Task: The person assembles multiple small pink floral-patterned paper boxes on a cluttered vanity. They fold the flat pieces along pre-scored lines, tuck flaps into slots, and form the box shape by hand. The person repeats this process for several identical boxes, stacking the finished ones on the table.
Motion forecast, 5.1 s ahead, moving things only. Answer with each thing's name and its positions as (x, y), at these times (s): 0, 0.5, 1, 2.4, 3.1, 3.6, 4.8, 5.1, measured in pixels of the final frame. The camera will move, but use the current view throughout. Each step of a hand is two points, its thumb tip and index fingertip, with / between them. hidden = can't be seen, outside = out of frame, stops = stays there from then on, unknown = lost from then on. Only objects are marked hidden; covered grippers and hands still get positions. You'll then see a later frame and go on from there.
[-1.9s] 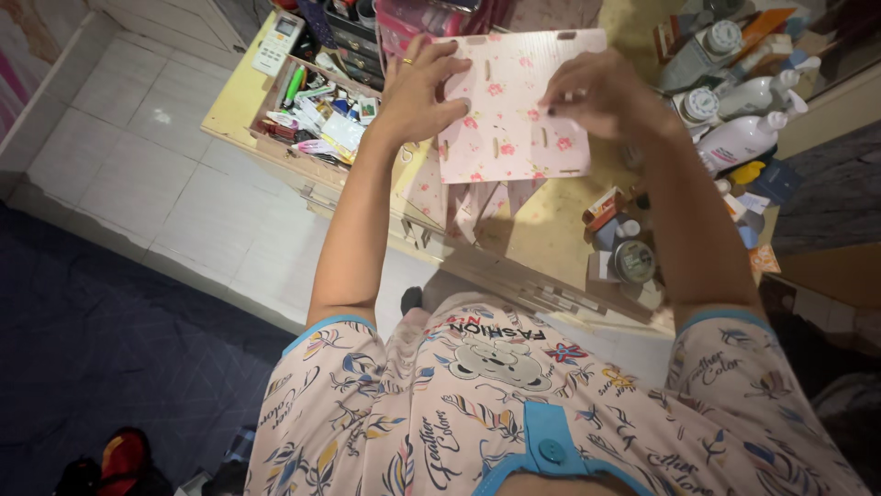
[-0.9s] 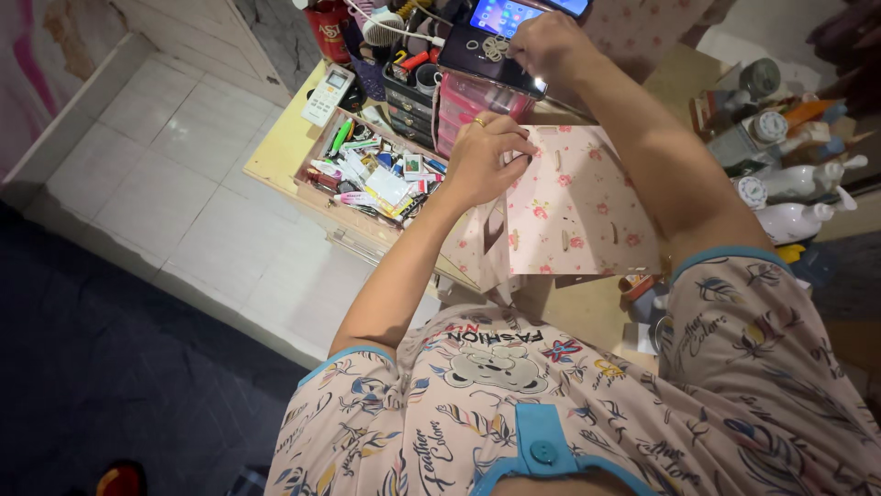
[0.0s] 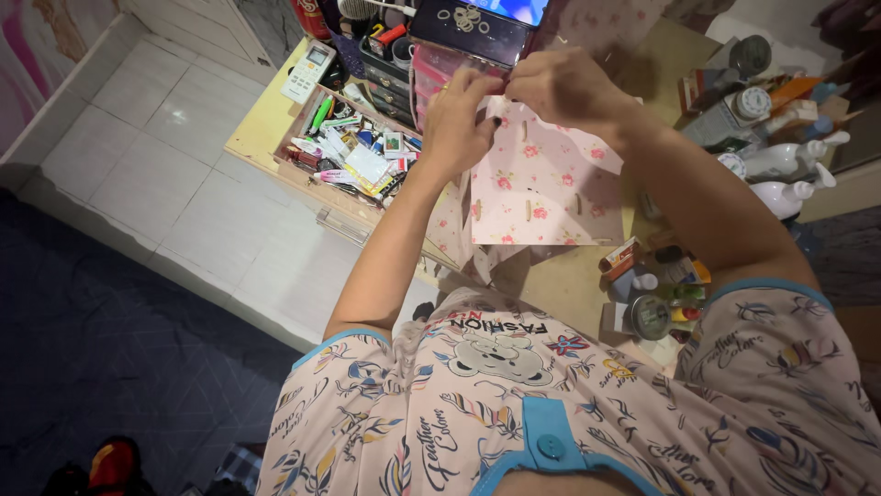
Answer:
pink floral slotted organizer box: (542, 176) (540, 179) (539, 177) (517, 187) (511, 185) (526, 175) (518, 165) (520, 163)
left hand: (490, 121)/(496, 84) (488, 120)/(501, 102) (486, 121)/(496, 101) (534, 128)/(566, 103) (530, 128)/(558, 107) (473, 102)/(475, 89) (456, 142)/(444, 86) (460, 133)/(444, 96)
right hand: (522, 95)/(510, 94) (536, 107)/(530, 104) (510, 44)/(503, 46) (589, 117)/(578, 110) (595, 106)/(588, 107) (515, 24)/(501, 20) (462, 99)/(455, 94) (466, 109)/(459, 103)

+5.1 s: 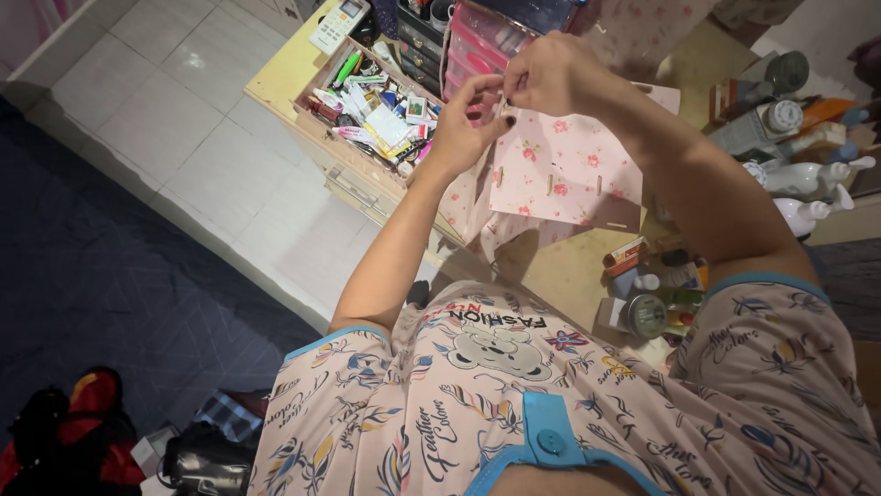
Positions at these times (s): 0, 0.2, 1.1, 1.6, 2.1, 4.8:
left hand: (510, 122)/(500, 81) (505, 113)/(502, 85) (506, 118)/(511, 93) (500, 117)/(504, 93) (494, 134)/(500, 102) (503, 128)/(506, 96)
right hand: (520, 97)/(514, 90) (518, 93)/(515, 87) outside outside (531, 29)/(531, 31) unknown

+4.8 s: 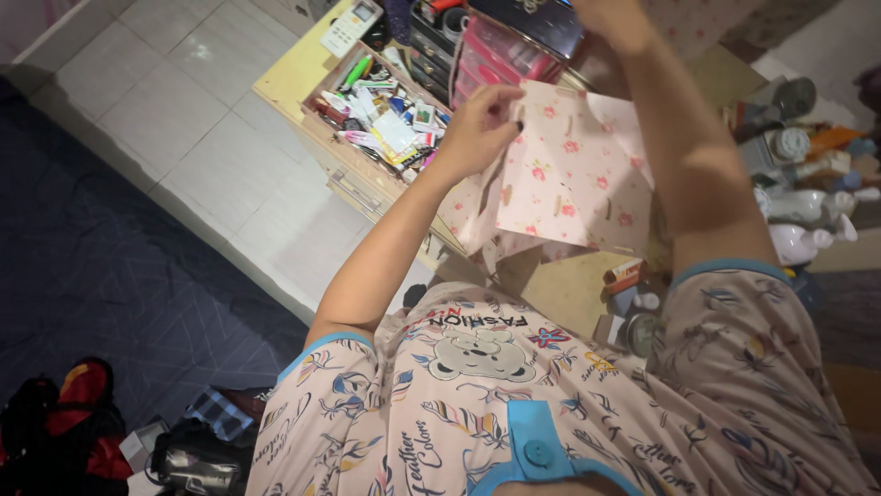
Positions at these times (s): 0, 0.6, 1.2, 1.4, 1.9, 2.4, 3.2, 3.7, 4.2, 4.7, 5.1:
pink floral slotted organizer box: (573, 171) (558, 180) (553, 182) (553, 181) (555, 178) (551, 177) (552, 183) (550, 181) (562, 153) (555, 147) (554, 148)
left hand: (515, 129)/(521, 96) (534, 133)/(528, 85) (529, 134)/(522, 85) (530, 135)/(527, 85) (533, 136)/(537, 108) (531, 136)/(533, 107) (530, 142)/(532, 113) (522, 157)/(527, 114) (511, 184)/(521, 116) (513, 186)/(513, 116) (514, 175)/(512, 114)

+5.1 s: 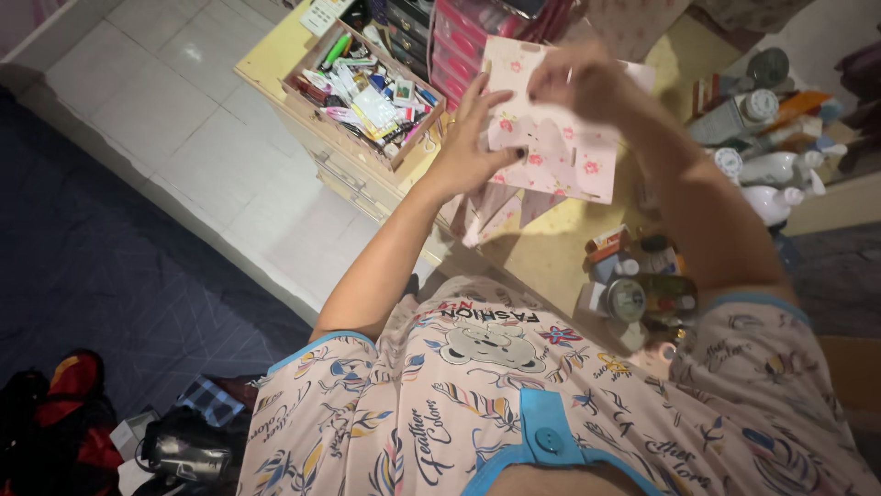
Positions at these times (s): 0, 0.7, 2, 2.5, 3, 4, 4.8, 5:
pink floral slotted organizer box: (551, 127) (555, 147) (544, 128) (544, 130) (544, 129) (537, 128) (548, 115) (542, 106)
left hand: (512, 157)/(507, 95) (487, 114)/(490, 79) (541, 164)/(548, 114) (548, 170)/(549, 117) (549, 171)/(550, 111) (549, 166)/(552, 128) (594, 155)/(615, 117) (605, 122)/(622, 85)
right hand: (531, 90)/(532, 82) outside (570, 151)/(570, 147) (572, 165)/(572, 158) (570, 162)/(568, 157) (613, 130)/(613, 124) (555, 191)/(546, 195) (533, 206)/(518, 212)

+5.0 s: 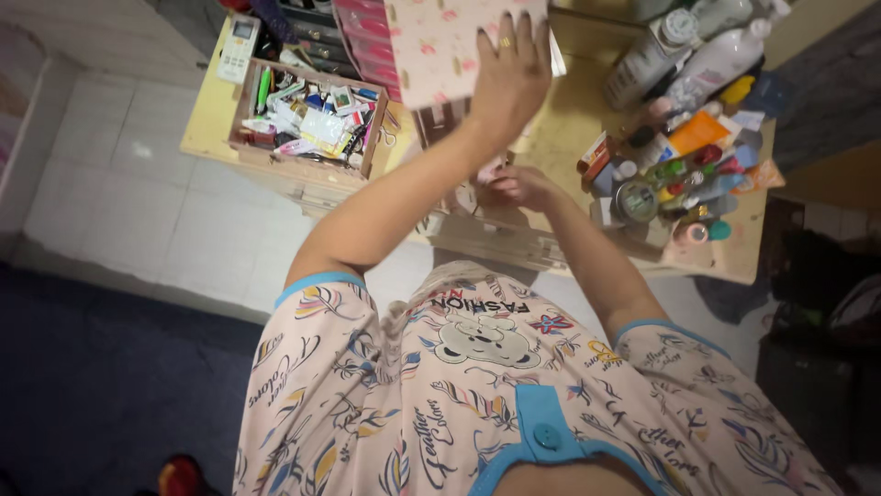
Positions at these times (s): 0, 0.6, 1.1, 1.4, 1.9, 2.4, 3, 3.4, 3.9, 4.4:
pink floral slotted organizer box: (472, 62) (566, 69) (608, 57) (602, 48) (603, 39) (586, 53) (615, 48) (620, 48) (634, 36) (632, 44)
small flat pink floral panel: (497, 167) (497, 167) (497, 167) (497, 167) (497, 167) (497, 167) (494, 115) (489, 122) (490, 106) (503, 30)
left hand: (534, 59)/(537, 14) (525, 18)/outside (480, 58)/(479, 21) (469, 91)/(461, 73) (494, 144)/(497, 137) (497, 154)/(501, 152) (499, 164)/(483, 125) (504, 193)/(504, 149) (477, 152)/(489, 137) (445, 64)/(452, 54)
right hand: (503, 164)/(492, 174) (609, 142)/(590, 142) (691, 101)/(675, 98) (700, 60)/(688, 53) outside outside outside (711, 0)/outside outside outside

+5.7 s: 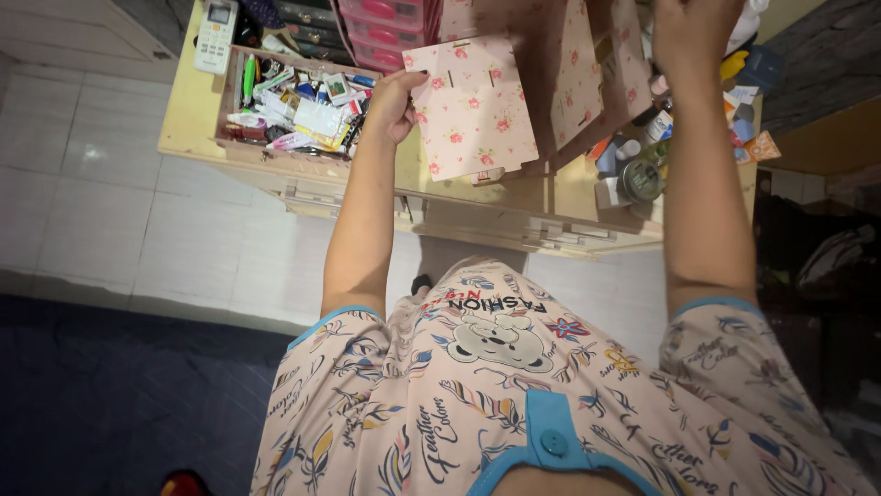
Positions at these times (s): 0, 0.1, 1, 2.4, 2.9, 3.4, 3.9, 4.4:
pink floral slotted organizer box: (557, 80) (598, 116) stops
small flat pink floral panel: (472, 107) (476, 109) (516, 82) (507, 108) (513, 103) (513, 101) (518, 94) (511, 92)
left hand: (422, 77)/(430, 70) (425, 76)/(432, 69) (490, 106)/(503, 99) (463, 114)/(461, 80) (468, 98)/(470, 69) (468, 93)/(470, 63) (464, 83)/(465, 63) (467, 83)/(468, 56)
right hand: outside (659, 0)/outside (597, 88)/(586, 76) (562, 149)/(561, 126) (582, 132)/(578, 113) (578, 140)/(573, 117) (597, 113)/(582, 102) (583, 127)/(571, 119)

